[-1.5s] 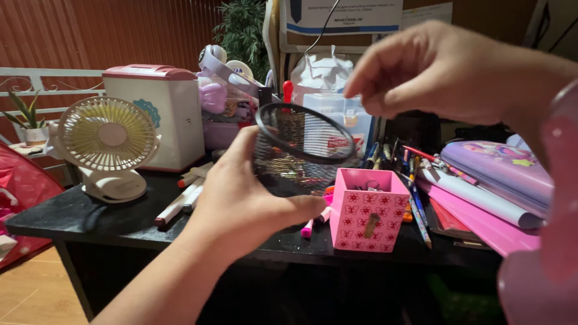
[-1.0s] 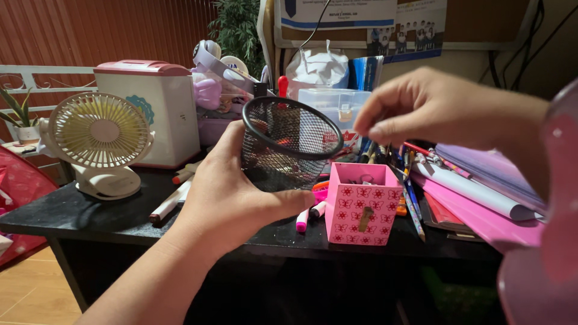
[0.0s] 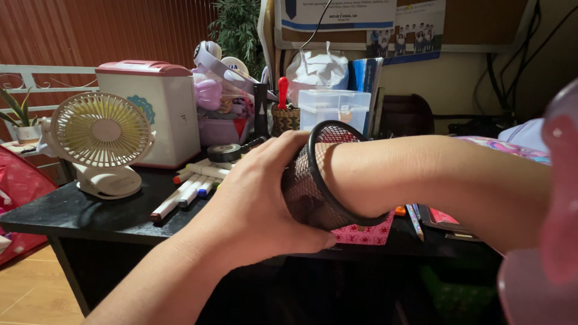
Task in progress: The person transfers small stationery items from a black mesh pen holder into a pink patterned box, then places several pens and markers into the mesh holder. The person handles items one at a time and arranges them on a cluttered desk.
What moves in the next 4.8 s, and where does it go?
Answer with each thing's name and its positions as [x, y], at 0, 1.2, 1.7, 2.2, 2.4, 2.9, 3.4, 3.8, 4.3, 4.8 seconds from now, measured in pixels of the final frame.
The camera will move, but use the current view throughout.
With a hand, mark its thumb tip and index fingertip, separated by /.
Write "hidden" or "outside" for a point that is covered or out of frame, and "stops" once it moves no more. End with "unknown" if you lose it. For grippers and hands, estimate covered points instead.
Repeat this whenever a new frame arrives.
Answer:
black mesh pen holder: [323, 178] [316, 159] [313, 164] [290, 167] [293, 165] [290, 159] [252, 151] [277, 150] [310, 128] [318, 153]
small grey metal piece: hidden [339, 129] [367, 114] [371, 138] [370, 138] [369, 154] hidden hidden hidden hidden
left hand: [325, 242]/[311, 134] [315, 218]/[294, 139] [326, 215]/[314, 146] [306, 216]/[295, 150] [306, 219]/[293, 151] [304, 211]/[291, 134] [286, 143]/[272, 134] [283, 140]/[293, 137] [329, 186]/[287, 104] [324, 217]/[305, 118]
right hand: [331, 202]/[325, 199] [354, 135]/[350, 131] [382, 101]/[376, 105] [383, 132]/[379, 132] [380, 133]/[375, 132] [374, 146]/[373, 149] [383, 142]/[361, 135] [351, 194]/[323, 152] [392, 92]/[369, 76] [328, 192]/[315, 192]

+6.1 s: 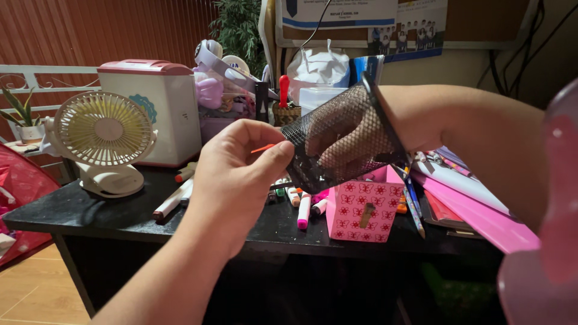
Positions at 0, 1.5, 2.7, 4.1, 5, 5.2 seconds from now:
black mesh pen holder: [341, 137] [386, 104] [301, 132] [332, 153] [299, 149] [268, 130]
small dark clip: hidden hidden hidden hidden [366, 86] [381, 97]
left hand: [290, 146]/[285, 142] [371, 172]/[334, 87] [293, 177]/[278, 133] [296, 160]/[290, 142] [278, 165]/[291, 145] [248, 148]/[266, 138]
right hand: [330, 171]/[315, 161] [383, 142]/[366, 133] [337, 135]/[316, 138] [339, 165]/[334, 161] [377, 94]/[363, 86] [396, 98]/[380, 94]

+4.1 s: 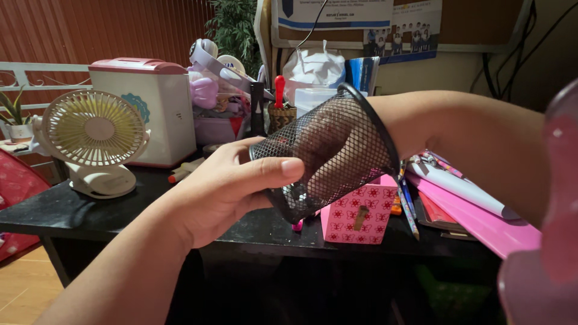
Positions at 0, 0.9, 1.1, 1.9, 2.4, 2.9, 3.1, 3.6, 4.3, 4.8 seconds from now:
black mesh pen holder: [325, 155] [292, 150] [260, 131] [221, 125] [218, 125] [222, 127] [229, 128] [262, 139] [319, 180] [330, 187]
pink patterned box: [358, 212] [358, 212] [358, 212] [358, 212] [356, 202] [359, 195] [360, 200] [363, 206] stops
small dark clip: hidden [359, 87] [374, 99] [356, 157] hidden hidden hidden hidden hidden hidden
left hand: [287, 163]/[282, 143] [269, 167]/[284, 147] [239, 149]/[258, 139] [189, 143]/[221, 136] [187, 143]/[213, 136] [191, 144]/[217, 137] [197, 146]/[222, 137] [220, 150]/[253, 140] [264, 137]/[307, 177] [287, 139]/[325, 194]
right hand: [332, 167]/[327, 163] [370, 95]/[357, 87] [389, 99]/[373, 95] [370, 157]/[362, 151] [374, 194]/[359, 169] [375, 189]/[361, 161] [377, 202]/[357, 169] [384, 169]/[374, 128] [336, 214]/[305, 208] [321, 227]/[304, 220]

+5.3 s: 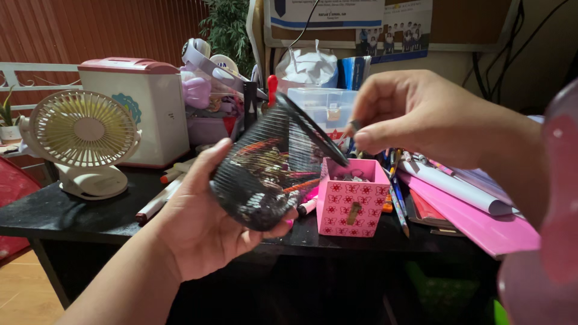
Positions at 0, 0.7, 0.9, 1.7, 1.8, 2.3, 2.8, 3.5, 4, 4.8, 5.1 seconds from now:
black mesh pen holder: [273, 165] [259, 153] [263, 152] [303, 167] [312, 176] [315, 183] [321, 175] [261, 155] [270, 151] [319, 170] [321, 171]
left hand: [225, 137]/[286, 172] [205, 140]/[264, 155] [208, 140]/[265, 154] [248, 146]/[286, 161] [261, 142]/[296, 159] [268, 145]/[298, 172] [266, 144]/[299, 168] [214, 130]/[263, 148] [219, 128]/[271, 153] [269, 128]/[303, 165] [267, 128]/[296, 160]
right hand: [361, 141]/[357, 126] [397, 83]/[353, 98] [416, 75]/[355, 99] [322, 181]/[299, 176] [318, 196]/[296, 191] [313, 223]/[300, 216] [323, 209]/[319, 200] [369, 144]/[358, 149] [396, 132]/[386, 138] [306, 218]/[287, 212] [299, 223]/[283, 216]

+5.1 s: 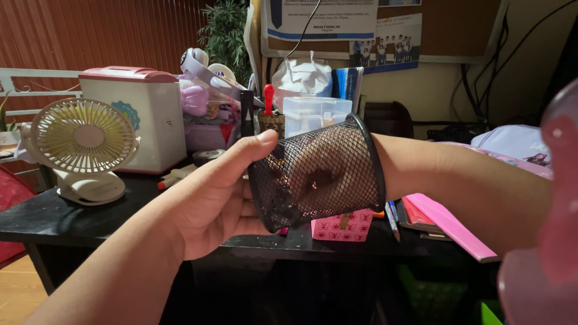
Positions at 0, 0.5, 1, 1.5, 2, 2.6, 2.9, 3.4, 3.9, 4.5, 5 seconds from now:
black mesh pen holder: [316, 175] [318, 173] [300, 164] [249, 147] [246, 143] [289, 155] [323, 163] [305, 161] [260, 143] [287, 138] [282, 156]
left hand: [265, 135]/[292, 165] [267, 135]/[291, 162] [248, 133]/[285, 157] [197, 130]/[243, 138] [193, 130]/[244, 146] [232, 144]/[268, 147] [269, 149]/[284, 143] [256, 148]/[272, 146] [206, 141]/[242, 136] [209, 130]/[297, 145] [223, 157]/[265, 151]
right hand: [296, 225]/[280, 219] [290, 222]/[277, 217] [329, 157]/[314, 154] [361, 151]/[352, 153] [365, 213]/[358, 190] [378, 109]/[352, 112] [324, 192]/[305, 179] [334, 176]/[317, 168] [348, 155]/[334, 139] [343, 179]/[335, 147] [341, 131]/[317, 119]

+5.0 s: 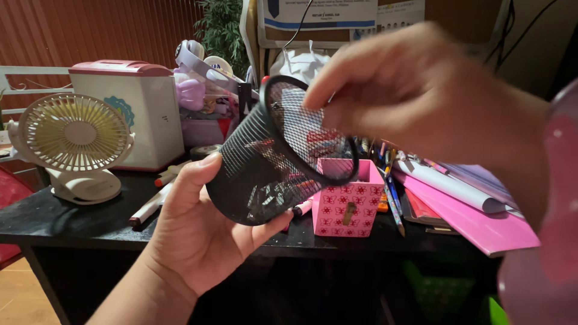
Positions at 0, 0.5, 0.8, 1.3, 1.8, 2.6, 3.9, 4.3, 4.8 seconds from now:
black mesh pen holder: [278, 153] [287, 184] [297, 185] [311, 182] [270, 163] [274, 175] [285, 183] [270, 171] [249, 168]
small shiny white piece: hidden hidden hidden hidden hidden hidden hidden [332, 138] [353, 154]
left hand: [216, 155]/[260, 148] [239, 166]/[279, 158] [248, 167]/[283, 149] [262, 161]/[293, 146] [214, 154]/[251, 155] [223, 165]/[260, 162] [239, 165]/[271, 163] [218, 161]/[259, 164] [199, 164]/[243, 165]
right hand: [339, 125]/[313, 113] [290, 224]/[274, 211] [293, 227]/[278, 214] [301, 217]/[288, 204] [356, 125]/[349, 127] [322, 172]/[302, 170] [304, 220]/[300, 207] [338, 146]/[340, 148] [355, 156]/[359, 164]

